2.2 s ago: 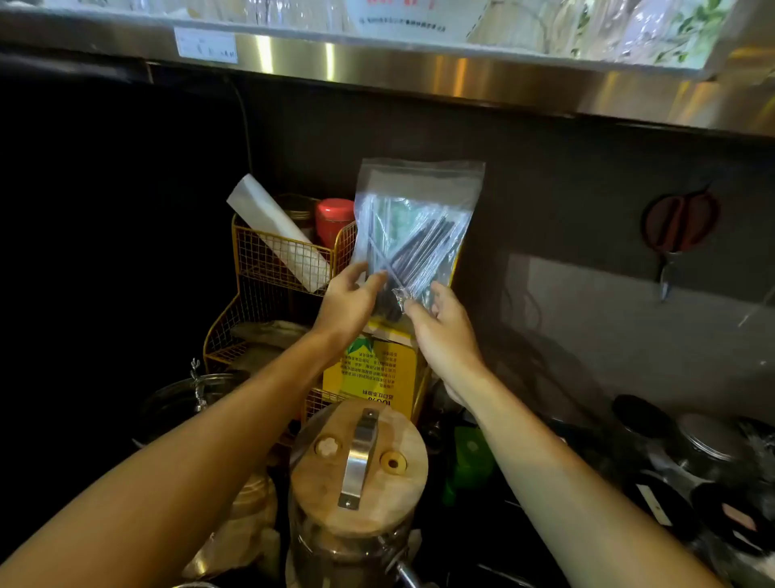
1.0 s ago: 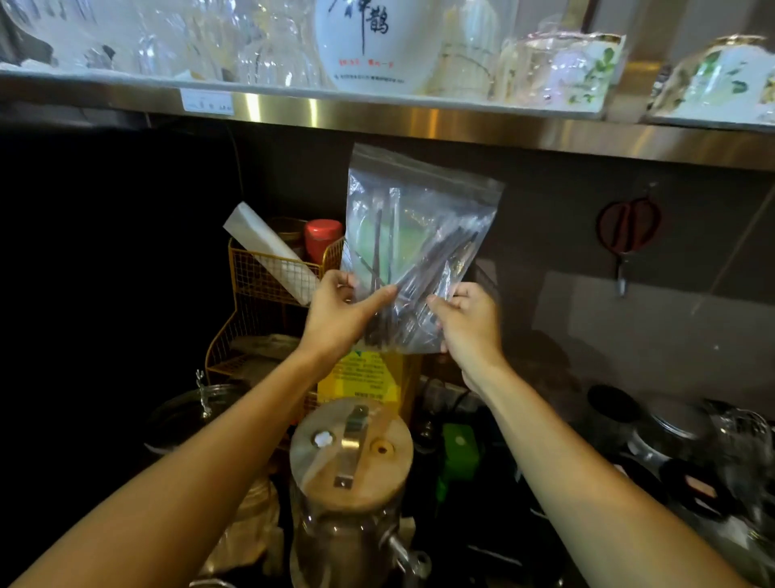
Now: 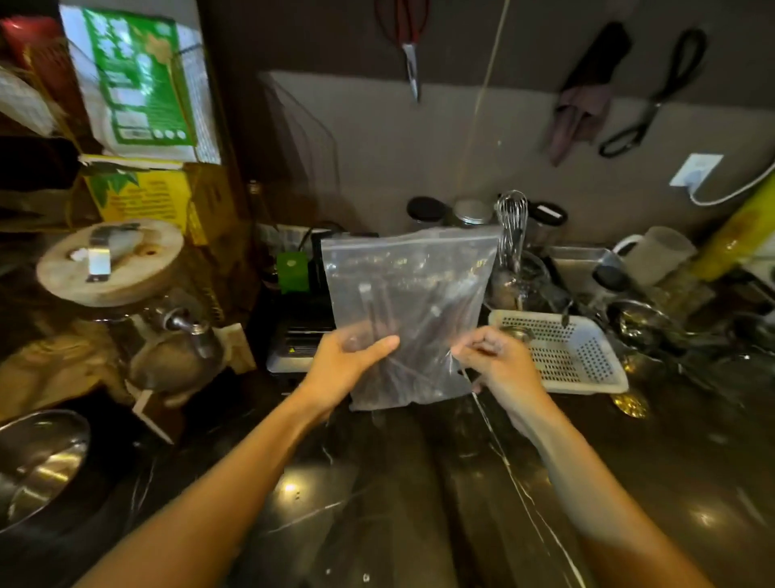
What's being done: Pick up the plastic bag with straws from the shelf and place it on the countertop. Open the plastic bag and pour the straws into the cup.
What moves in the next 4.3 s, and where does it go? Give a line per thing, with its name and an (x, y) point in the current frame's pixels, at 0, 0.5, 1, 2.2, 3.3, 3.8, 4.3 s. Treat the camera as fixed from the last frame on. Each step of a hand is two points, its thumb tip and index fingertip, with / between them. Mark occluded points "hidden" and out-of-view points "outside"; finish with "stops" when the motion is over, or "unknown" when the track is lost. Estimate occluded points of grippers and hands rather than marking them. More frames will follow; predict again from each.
clear zip plastic bag: (409, 319) (422, 404) (432, 416) (472, 407) (482, 419) (492, 431) (498, 431)
bunch of wrapped brown straws: (414, 339) (429, 423) (433, 430) hidden hidden hidden (501, 420)
left hand: (393, 345)/(396, 331) (405, 413)/(399, 390) (405, 408)/(409, 390) (463, 391)/(467, 387) (477, 402)/(480, 407) (496, 409)/(502, 403) (489, 397)/(483, 402)
right hand: (454, 351)/(456, 353) (469, 434)/(470, 437) (461, 372)/(458, 395) (459, 369)/(470, 401) (481, 401)/(485, 415) (496, 420)/(498, 441) (530, 421)/(541, 441)

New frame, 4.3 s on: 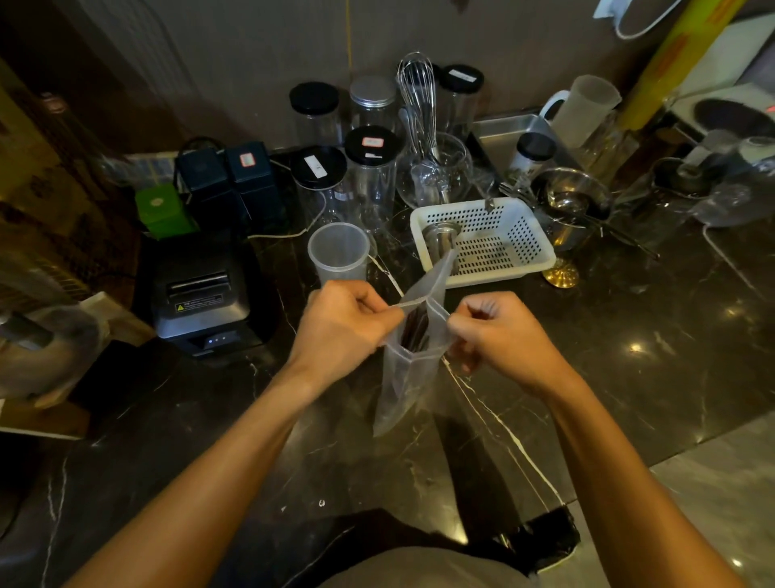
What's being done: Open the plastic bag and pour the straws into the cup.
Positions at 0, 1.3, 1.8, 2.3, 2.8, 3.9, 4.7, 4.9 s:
clear zip plastic bag: (414, 346) (401, 318) (392, 306) (403, 292) (412, 289) (403, 289) (363, 285) (356, 286)
bunch of wrapped brown straws: (415, 333) (390, 313) (385, 307) (403, 322) (413, 315) (422, 312) (389, 288) (373, 287)
translucent plastic cup: (339, 255) (339, 255) (339, 255) (339, 255) (326, 257) (327, 351) stops
left hand: (399, 313)/(393, 319) (364, 271)/(365, 291) (360, 269)/(345, 252) (331, 258)/(320, 239) (337, 282)/(339, 278) (347, 250)/(335, 208) (353, 232)/(357, 219) (358, 226)/(367, 216)
right hand: (447, 327)/(460, 344) (421, 372)/(431, 331) (396, 382)/(399, 344) (436, 327)/(425, 329) (449, 321)/(437, 323) (457, 299)/(448, 309) (460, 256)/(471, 225) (447, 302)/(447, 281)

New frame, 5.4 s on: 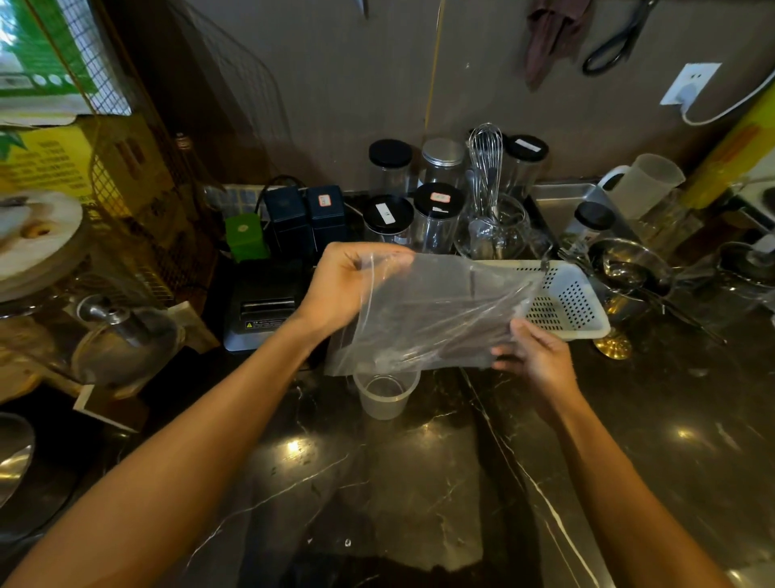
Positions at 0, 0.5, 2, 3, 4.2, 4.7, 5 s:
clear zip plastic bag: (430, 315) (452, 292) (391, 292) (385, 281) (369, 263) (379, 227) (405, 211)
bunch of wrapped brown straws: (454, 327) (485, 297) (416, 337) (390, 355) stops
left hand: (401, 264)/(410, 253) (370, 287)/(380, 270) (321, 347)/(330, 330) (326, 358)/(333, 345) (314, 352)/(322, 333) (313, 330)/(320, 312) (315, 309)/(326, 314)
right hand: (517, 324)/(506, 319) (552, 263)/(537, 252) (461, 232)/(455, 212) (475, 215)/(463, 205) (462, 173)/(447, 163) (484, 135)/(470, 124) (520, 143)/(508, 127)

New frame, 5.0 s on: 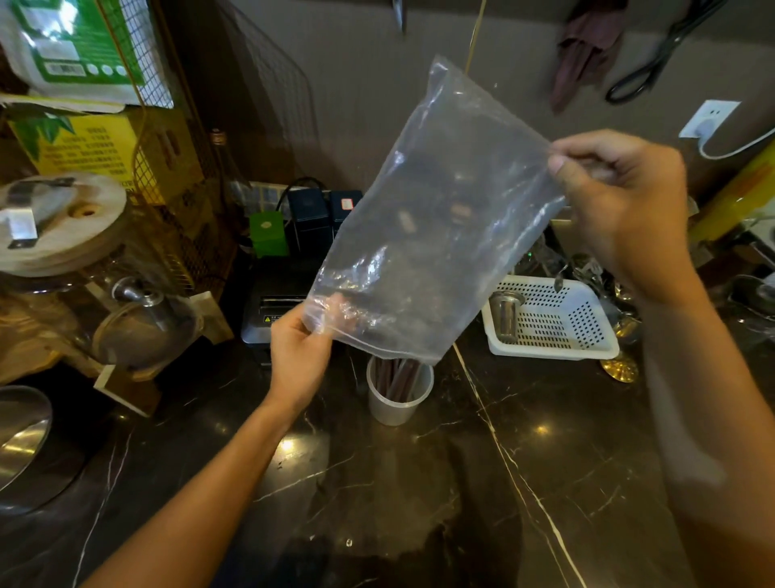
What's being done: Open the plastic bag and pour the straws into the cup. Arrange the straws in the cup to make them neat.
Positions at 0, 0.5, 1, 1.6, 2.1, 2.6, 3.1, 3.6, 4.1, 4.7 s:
clear zip plastic bag: (438, 218) (453, 294) (548, 378) (605, 456) (593, 451) (604, 458) stops
bunch of wrapped brown straws: (397, 373) (397, 373) (397, 373) (397, 373) (397, 373) (397, 373) (397, 373) (397, 373) (397, 373) (403, 355)
left hand: (339, 307)/(350, 311) (343, 298)/(364, 299) (472, 355)/(476, 335) (540, 419)/(534, 404) (538, 465)/(533, 395) (529, 425)/(536, 384) (441, 360)/(402, 291) (405, 400)/(381, 346) (404, 402)/(385, 344) (400, 358)/(399, 336)
right hand: (555, 163)/(545, 147) (555, 258)/(552, 260) (653, 406)/(644, 406) (684, 517)/(689, 528) (643, 506)/(662, 494) (514, 432)/(524, 396) (409, 389)/(443, 335) (394, 398)/(409, 353) (416, 362)/(411, 347) (417, 345)/(412, 346)

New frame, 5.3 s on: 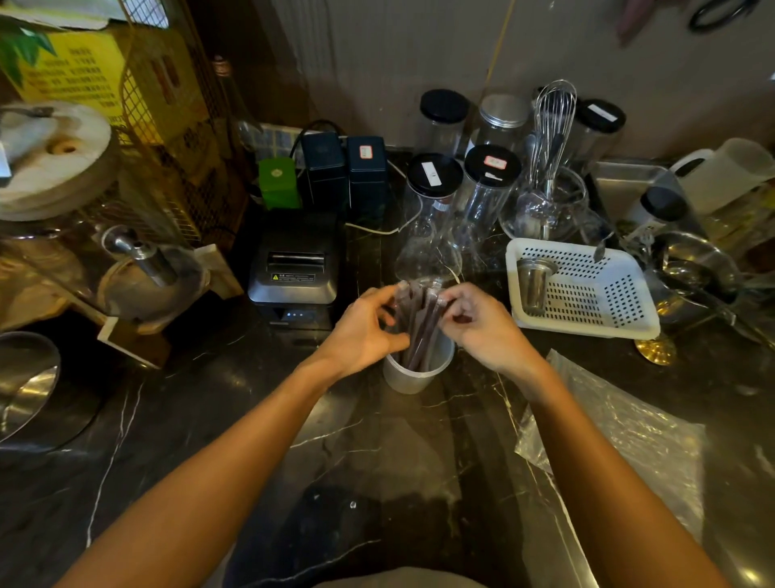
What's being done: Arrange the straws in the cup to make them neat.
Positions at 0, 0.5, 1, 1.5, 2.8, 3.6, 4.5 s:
single wrapped brown straw: hidden hidden hidden hidden (398, 320) (407, 296) (439, 348)
single wrapped brown straw: hidden hidden hidden (435, 326) (436, 321) (453, 276) (429, 347)
left hand: (413, 339)/(414, 289) (418, 339)/(415, 305) (399, 314)/(399, 283) (399, 309)/(403, 273) (398, 293)/(400, 275) (392, 244)/(392, 219) (437, 268)/(436, 244)
right hand: (437, 323)/(433, 303) (430, 315)/(426, 305) (439, 315)/(448, 294) (439, 304)/(446, 287) (469, 275)/(467, 272) (525, 250)/(518, 243) (459, 252)/(455, 241)

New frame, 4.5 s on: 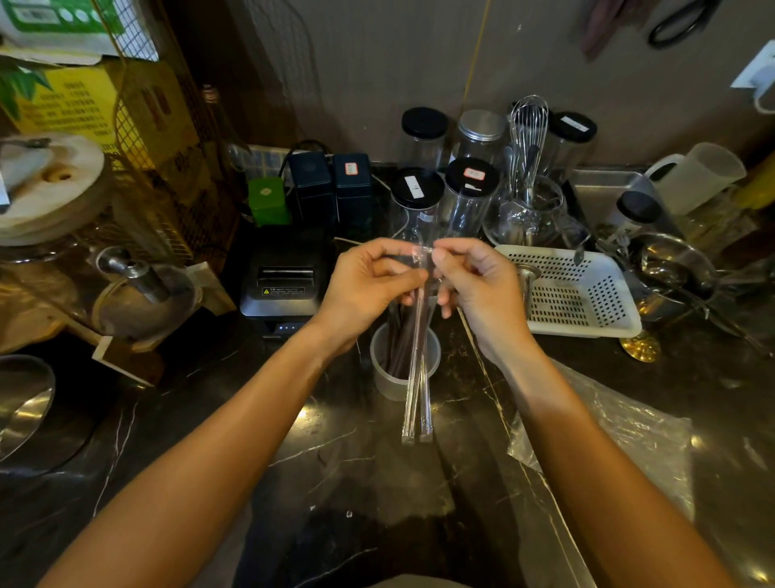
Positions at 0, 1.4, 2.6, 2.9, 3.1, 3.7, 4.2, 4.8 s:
single wrapped brown straw: (424, 352) (412, 319) hidden hidden hidden hidden hidden hidden
single wrapped brown straw: (414, 352) (421, 310) hidden hidden hidden hidden hidden hidden
left hand: (418, 276)/(417, 253) (414, 305)/(425, 295) (391, 319)/(401, 301) (397, 312)/(406, 303) (393, 330)/(403, 293) (417, 339)/(393, 283) (396, 314)/(409, 297) (395, 334)/(397, 296)
right hand: (439, 260)/(435, 249) (404, 331)/(408, 332) (420, 310)/(414, 300) (412, 307)/(413, 304) (411, 320)/(413, 311) (421, 328)/(414, 317) (416, 313)/(409, 310) (420, 330)/(417, 316)

